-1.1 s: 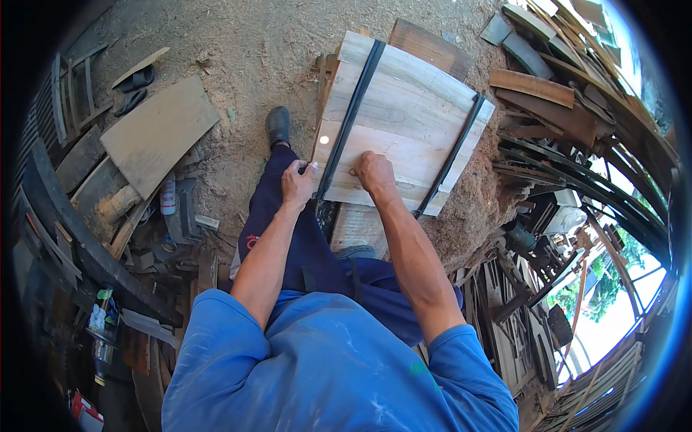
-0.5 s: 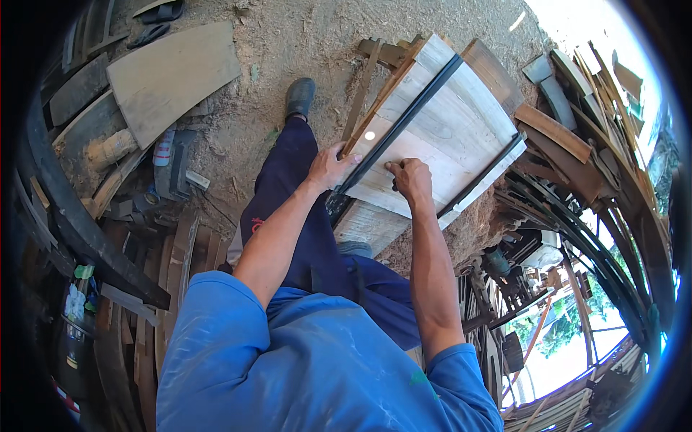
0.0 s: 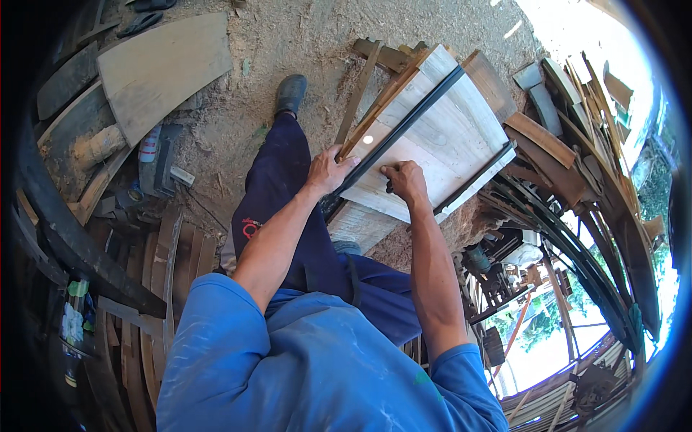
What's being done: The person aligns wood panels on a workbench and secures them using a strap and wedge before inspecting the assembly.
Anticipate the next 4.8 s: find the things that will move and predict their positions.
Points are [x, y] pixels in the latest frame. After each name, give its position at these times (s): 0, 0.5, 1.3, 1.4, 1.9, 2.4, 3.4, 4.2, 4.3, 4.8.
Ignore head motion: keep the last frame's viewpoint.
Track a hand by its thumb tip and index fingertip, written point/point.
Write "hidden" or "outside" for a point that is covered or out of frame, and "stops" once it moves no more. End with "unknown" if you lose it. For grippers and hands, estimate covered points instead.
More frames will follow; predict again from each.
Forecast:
wood panel bundle with black straps: [428, 138] [428, 139] [430, 141] [428, 140] [426, 139] [427, 133] [437, 118] [428, 149] [417, 146] [467, 200]
left hand: [358, 159]/[345, 150] [355, 161]/[344, 143] [359, 164]/[347, 139] [359, 166]/[346, 141] [373, 130]/[360, 119] [394, 144]/[374, 127] [404, 129]/[383, 100] [348, 173]/[333, 153] [344, 176]/[329, 157] [355, 190]/[373, 183]
right hand: [384, 167]/[390, 177] [385, 168]/[387, 180] [398, 185]/[405, 182] [402, 187]/[409, 182] [418, 194]/[430, 187] [430, 175]/[457, 157] [430, 181]/[452, 149] [469, 209]/[465, 209] [460, 205]/[447, 200] [505, 240]/[494, 221]

